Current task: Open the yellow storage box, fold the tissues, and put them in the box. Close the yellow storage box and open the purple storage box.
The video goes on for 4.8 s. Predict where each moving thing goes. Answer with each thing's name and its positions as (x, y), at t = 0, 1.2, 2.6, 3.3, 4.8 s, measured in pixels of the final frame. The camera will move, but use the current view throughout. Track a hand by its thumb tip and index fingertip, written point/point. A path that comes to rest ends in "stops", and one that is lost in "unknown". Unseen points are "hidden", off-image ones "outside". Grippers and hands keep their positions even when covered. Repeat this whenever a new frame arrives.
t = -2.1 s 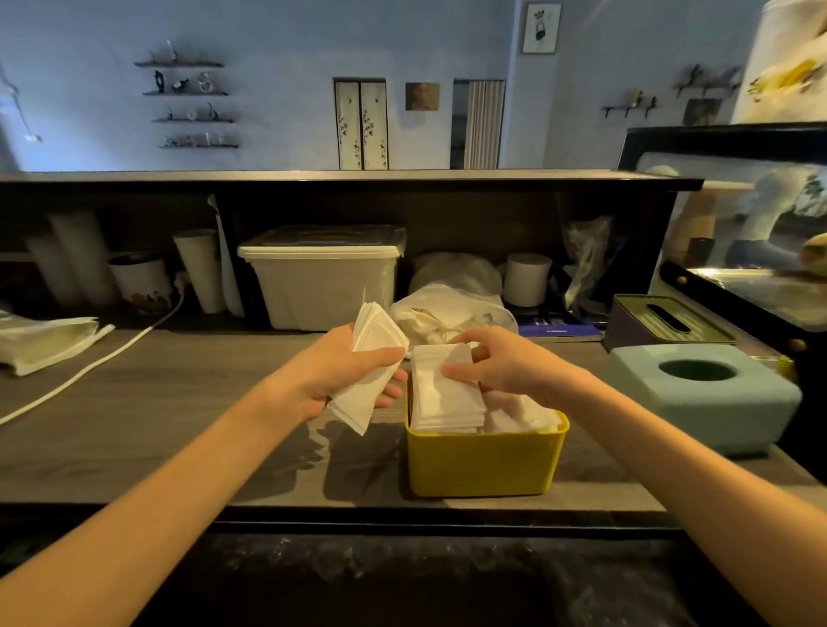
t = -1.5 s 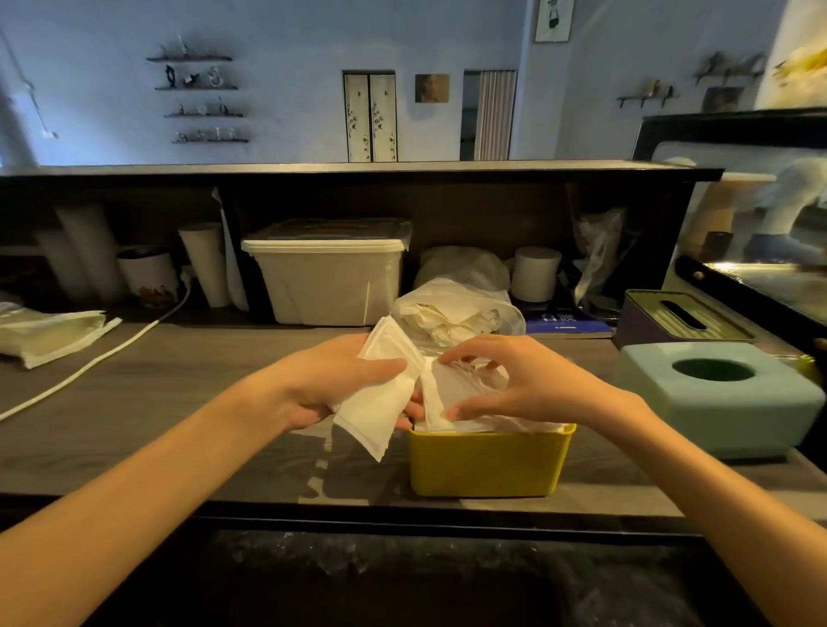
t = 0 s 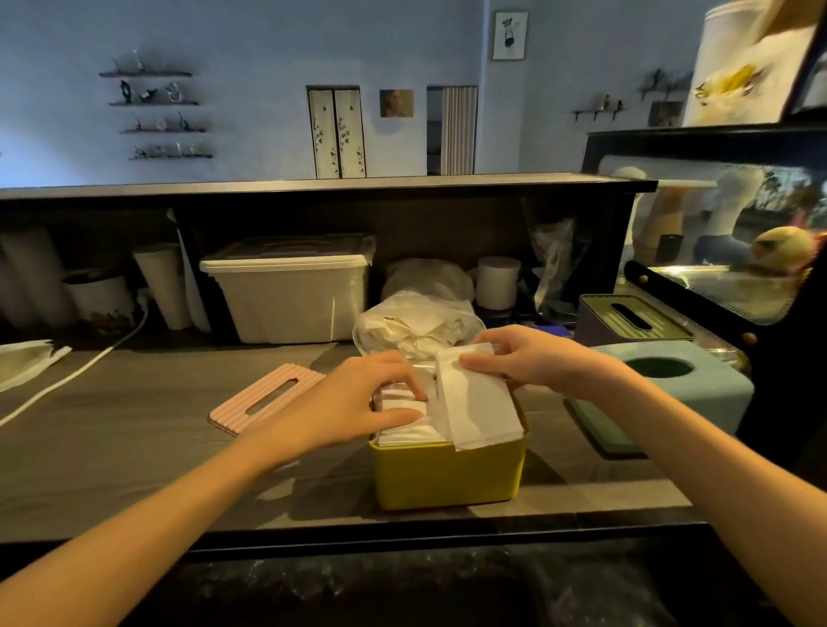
pink slotted lid: (266, 398) (266, 398) (275, 407) (299, 319) (451, 403)
left hand: (422, 413)/(428, 399) (423, 437)/(431, 393) (317, 397)/(315, 387) (288, 300)/(289, 290) (450, 394)/(436, 364)
right hand: (457, 357)/(461, 355) (468, 433)/(443, 382) (433, 361)/(429, 345) (423, 309)/(422, 268) (477, 452)/(443, 360)

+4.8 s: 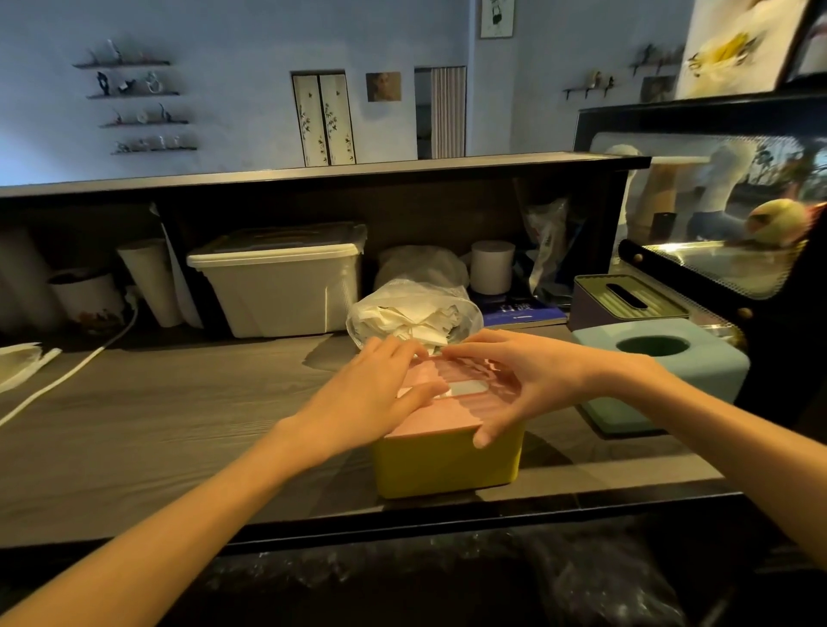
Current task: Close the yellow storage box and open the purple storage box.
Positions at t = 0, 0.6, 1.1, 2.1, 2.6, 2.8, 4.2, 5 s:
yellow storage box: (448, 452) (448, 452) (448, 452) (448, 452) (477, 404) (481, 397) (403, 399) (284, 339)
pink slotted lid: (446, 390) (442, 392) (437, 394) (442, 384) (468, 356) (472, 353) (393, 357) (275, 311)
purple storage box: (615, 309) (615, 309) (615, 309) (615, 309) (612, 305) (609, 304) (233, 302) (193, 403)
green ribbed slotted lid: (627, 296) (627, 296) (627, 296) (627, 296) (657, 292) (643, 294) (221, 252) (195, 357)
left hand: (446, 381)/(431, 352) (446, 400)/(430, 347) (442, 404)/(428, 355) (461, 380)/(439, 347) (485, 381)/(467, 337) (487, 380)/(475, 334) (173, 271)/(198, 285) (151, 355)/(173, 369)
right hand: (474, 438)/(438, 347) (467, 376)/(451, 349) (465, 386)/(450, 354) (467, 368)/(449, 344) (571, 312)/(597, 298) (596, 313)/(614, 295) (391, 395)/(369, 338) (293, 322)/(296, 308)

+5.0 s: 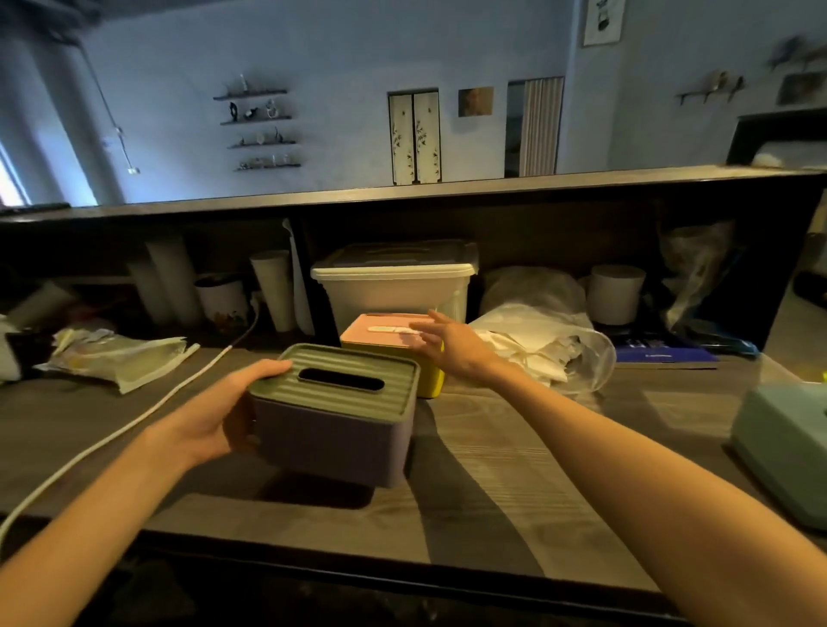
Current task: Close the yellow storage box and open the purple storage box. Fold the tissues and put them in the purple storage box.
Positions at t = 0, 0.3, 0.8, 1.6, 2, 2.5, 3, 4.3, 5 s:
purple storage box: (336, 427) (448, 459) (588, 462) (568, 426) stops
green ribbed slotted lid: (340, 379) (454, 413) (585, 411) (608, 304) (548, 323) (416, 430) (402, 430) stops
left hand: (293, 369)/(307, 382) (401, 388)/(410, 410) (549, 484)/(515, 407) (604, 374)/(551, 277) (552, 380)/(505, 315) (408, 478)/(396, 403) (473, 359)/(485, 372) (544, 369)/(525, 348) unknown
right hand: (410, 343)/(410, 327) (454, 330)/(444, 343) (531, 403)/(560, 436) (570, 276)/(540, 294) (516, 288)/(469, 296) (582, 366)/(581, 364) (558, 366)/(551, 361) (557, 332)/(541, 325) (563, 331)/(552, 314)

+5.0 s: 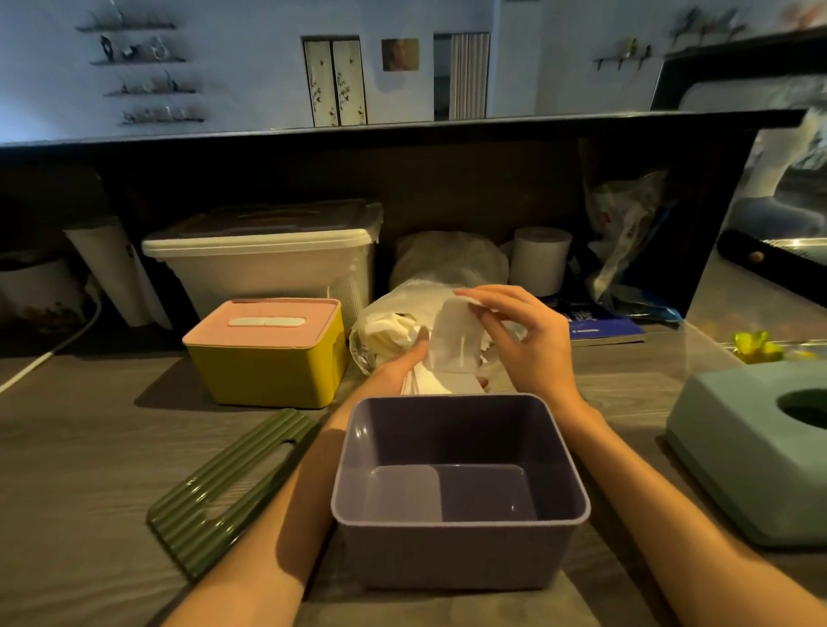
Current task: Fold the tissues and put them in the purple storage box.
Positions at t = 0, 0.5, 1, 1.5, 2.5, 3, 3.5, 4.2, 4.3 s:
bunch of white tissues: (446, 349) (435, 361) (420, 370) (439, 366) (441, 381) (433, 389) (373, 325) (360, 331) (362, 333)
single white tissue: hidden hidden hidden hidden hidden hidden hidden (414, 327) (428, 318)
right hand: (479, 312)/(464, 292) (447, 342)/(443, 325) (479, 326)/(445, 402) (452, 403)/(465, 323) (450, 397)/(453, 334) (449, 369)/(445, 326) (432, 339)/(424, 321) (450, 325)/(433, 310) (460, 318)/(445, 305)

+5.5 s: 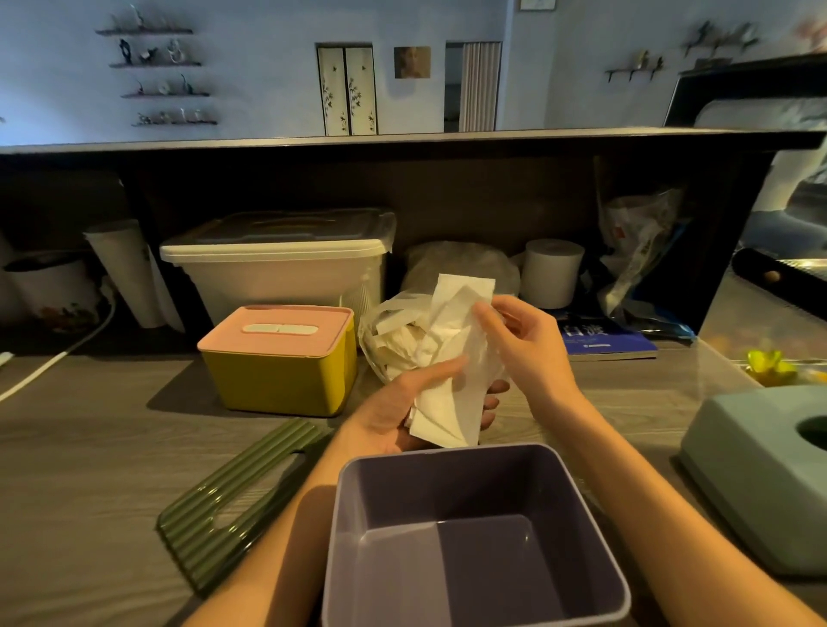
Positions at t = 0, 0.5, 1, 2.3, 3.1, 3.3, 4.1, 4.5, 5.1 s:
bunch of white tissues: (446, 388) (438, 382) (435, 379) (430, 373) (434, 381) (429, 381) (423, 374) (436, 380) (442, 389)
single white tissue: (463, 323) (493, 323) (487, 340) (485, 328) (496, 342) (497, 351) (471, 354) (457, 353) (491, 298)
left hand: (473, 356)/(491, 384) (450, 345)/(470, 362) (438, 324)/(459, 347) (420, 337)/(429, 337) (421, 321)/(452, 342) (461, 353)/(462, 348) (413, 325)/(433, 327) (411, 319)/(463, 336) (465, 374)/(477, 378)
right hand: (483, 302)/(470, 304) (498, 291)/(481, 302) (458, 335)/(474, 313) (467, 312)/(457, 311) (450, 339)/(463, 333) (461, 315)/(472, 308) (460, 311)/(448, 313) (451, 320)/(452, 312) (495, 284)/(495, 271)

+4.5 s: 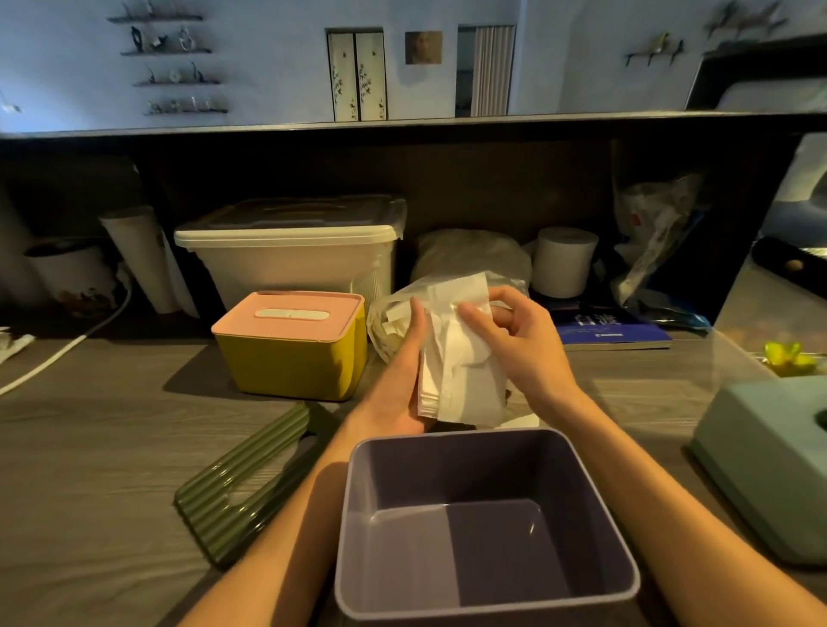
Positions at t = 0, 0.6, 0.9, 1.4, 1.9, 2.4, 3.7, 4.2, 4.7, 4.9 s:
bunch of white tissues: (446, 366) (452, 375) (442, 370) (404, 369) (389, 355) (391, 353) (435, 364) (432, 367) (440, 370) (439, 370)
single white tissue: (468, 339) (502, 284) (457, 348) hidden hidden hidden hidden hidden hidden hidden
single white tissue: hidden hidden hidden hidden hidden (443, 360) (472, 314) (479, 305) (444, 366) (442, 367)
left hand: (422, 305)/(473, 323) (475, 360)/(488, 364) (441, 319)/(460, 339) (422, 352)/(419, 339) (400, 333)/(397, 326) (401, 336)/(394, 323) (457, 338)/(465, 344) (450, 340)/(457, 341) (468, 361)/(483, 364) (465, 362)/(486, 364)
right hand: (463, 306)/(463, 299) (507, 269)/(507, 257) (452, 335)/(457, 320) (485, 423)/(481, 416) (426, 418)/(430, 345) (456, 363)/(447, 349) (457, 340)/(469, 287) (501, 286)/(484, 278) (473, 316)/(472, 304) (474, 319)/(471, 311)

